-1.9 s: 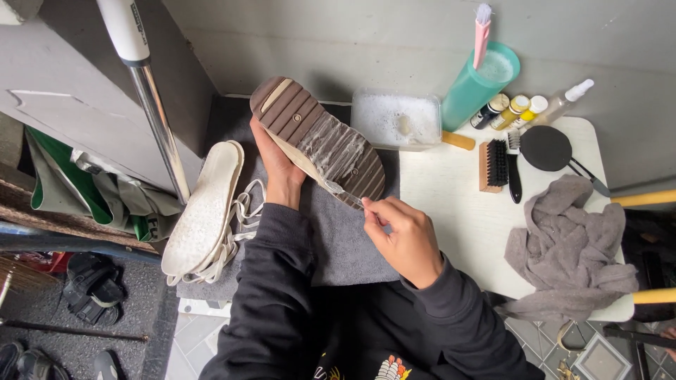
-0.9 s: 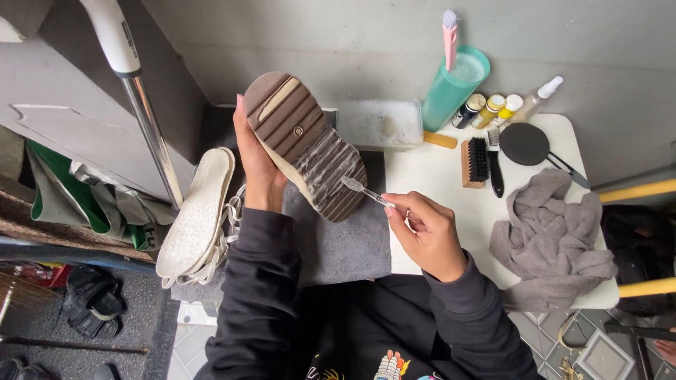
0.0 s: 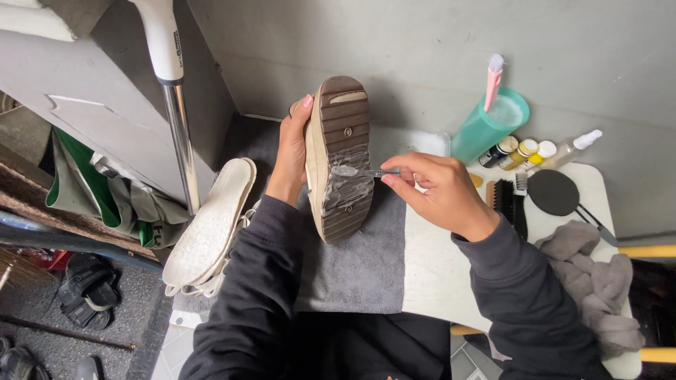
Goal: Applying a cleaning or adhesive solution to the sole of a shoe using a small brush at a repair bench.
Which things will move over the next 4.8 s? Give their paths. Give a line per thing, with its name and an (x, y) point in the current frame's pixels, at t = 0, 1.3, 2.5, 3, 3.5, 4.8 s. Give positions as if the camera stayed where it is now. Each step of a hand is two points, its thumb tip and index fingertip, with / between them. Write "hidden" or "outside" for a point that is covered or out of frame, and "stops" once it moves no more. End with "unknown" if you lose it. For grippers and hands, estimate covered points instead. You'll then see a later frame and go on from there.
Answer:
beige shoe with brown ridged sole: (341, 158) (334, 155) (333, 155) (330, 160) (327, 173) (333, 169)
clear-handled toothbrush: (370, 172) (358, 184) (355, 181) (357, 188) (350, 224) (353, 210)
left hand: (314, 91)/(320, 108) (306, 93)/(322, 99) (307, 94)/(326, 93) (293, 91)/(330, 89) (295, 102)/(327, 107) (305, 100)/(328, 101)
right hand: (391, 175)/(384, 168) (370, 178)/(373, 183) (367, 189)/(372, 192) (374, 191)/(377, 192) (369, 216)/(373, 225) (368, 210)/(371, 217)

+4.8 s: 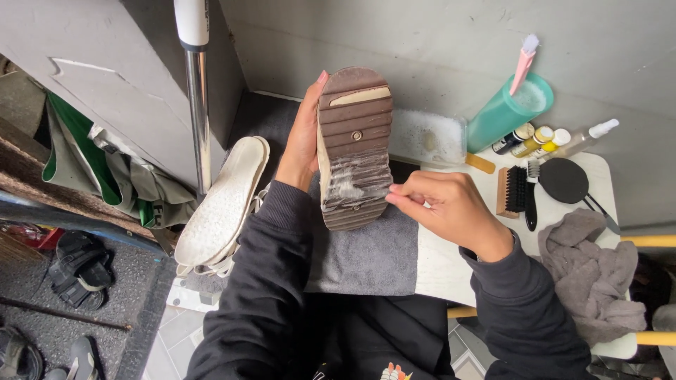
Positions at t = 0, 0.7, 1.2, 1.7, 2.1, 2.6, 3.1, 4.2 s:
beige shoe with brown ridged sole: (355, 149) (351, 126) (368, 209) (402, 190) (402, 155) (389, 162) (374, 153) (383, 153)
clear-handled toothbrush: (378, 191) (421, 228) (469, 203) (499, 123) (477, 73) (419, 108) (423, 177) (400, 232)
left hand: (330, 76)/(352, 78) (271, 93)/(302, 89) (283, 188)/(304, 160) (326, 182)/(345, 172) (335, 159)/(345, 170) (350, 138)/(355, 135) (359, 128)/(366, 128) (361, 129)/(374, 135)
right hand: (393, 191)/(397, 199) (425, 228)/(409, 235) (471, 204)/(457, 214) (499, 138)/(484, 157) (484, 104)/(471, 127) (431, 129)/(426, 140) (442, 187)/(436, 174) (411, 241)/(401, 235)

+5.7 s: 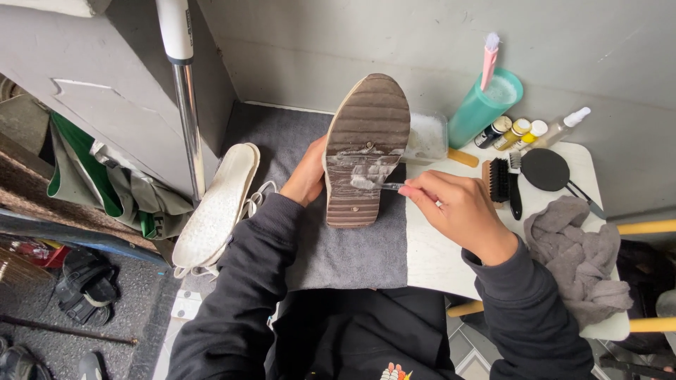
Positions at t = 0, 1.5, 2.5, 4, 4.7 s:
clear-handled toothbrush: (391, 186) (385, 181) (378, 168) (372, 180) (372, 194)
right hand: (410, 183)/(414, 187) (402, 183)/(404, 186) (394, 169)/(398, 172) (382, 184)/(388, 189) (385, 196)/(388, 198)

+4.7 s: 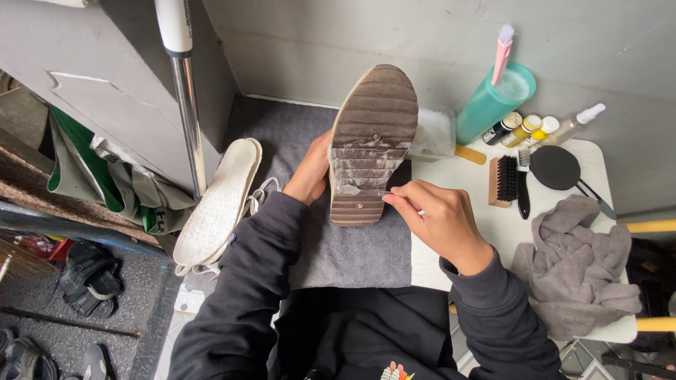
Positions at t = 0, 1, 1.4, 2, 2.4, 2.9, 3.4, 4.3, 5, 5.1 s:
clear-handled toothbrush: (376, 193) (392, 193) (399, 194) (410, 190) (422, 173) (404, 171) (376, 164) (374, 176) (395, 168) (398, 171)
right hand: (390, 195)/(393, 198) (405, 197)/(409, 200) (414, 196)/(418, 202) (426, 194)/(427, 199) (434, 181)/(434, 184) (422, 176)/(424, 180) (392, 169)/(399, 174) (389, 173)/(396, 179) (412, 171)/(416, 177) (416, 171)/(420, 180)

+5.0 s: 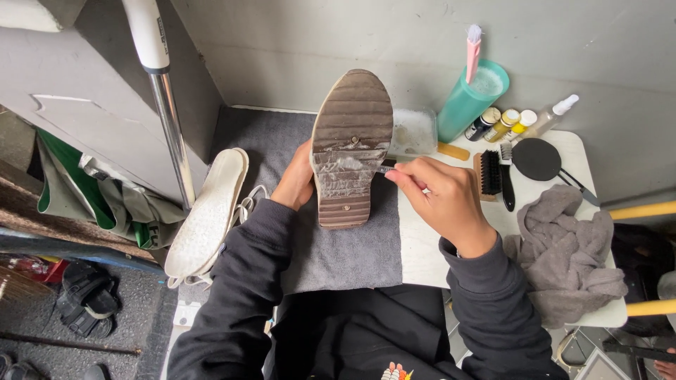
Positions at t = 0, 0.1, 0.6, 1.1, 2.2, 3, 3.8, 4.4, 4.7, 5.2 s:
beige shoe with brown ridged sole: (350, 149) (351, 149) (351, 148) (352, 148) (349, 150) (352, 147) (344, 149) (340, 148) (340, 148) (335, 150)
clear-handled toothbrush: (378, 169) (381, 172) (401, 163) (404, 174) (411, 174) (383, 197) (393, 173) (357, 192) (388, 169) (348, 194)
left hand: (329, 134)/(341, 131) (330, 134)/(341, 129) (328, 132)/(342, 129) (328, 132)/(342, 130) (328, 135)/(341, 131) (331, 135)/(344, 131) (307, 131)/(317, 122) (305, 134)/(314, 124) (306, 134)/(314, 124) (299, 140)/(311, 132)
right hand: (394, 170)/(399, 176) (399, 171)/(403, 179) (415, 171)/(419, 175) (423, 176)/(425, 181) (421, 178)/(422, 183) (398, 200)/(401, 202) (401, 197)/(395, 194) (371, 204)/(365, 207) (392, 192)/(387, 193) (362, 207)/(359, 209)

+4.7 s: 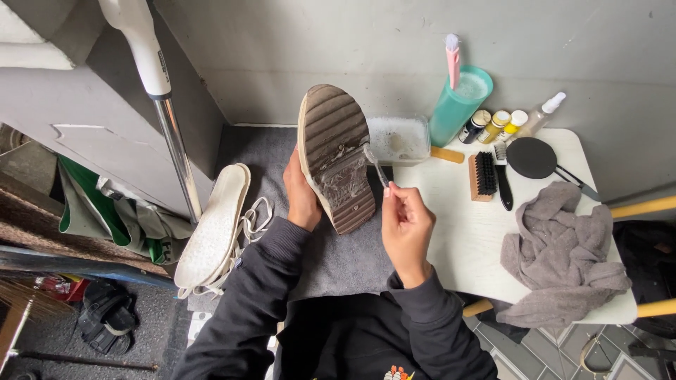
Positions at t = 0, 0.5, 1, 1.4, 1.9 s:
clear-handled toothbrush: (380, 175) (343, 201) (346, 196) (360, 186) (354, 188)
right hand: (385, 197)/(380, 198) (357, 213)/(354, 215) (363, 210)/(360, 212) (368, 206)/(365, 209) (362, 210)/(358, 211)

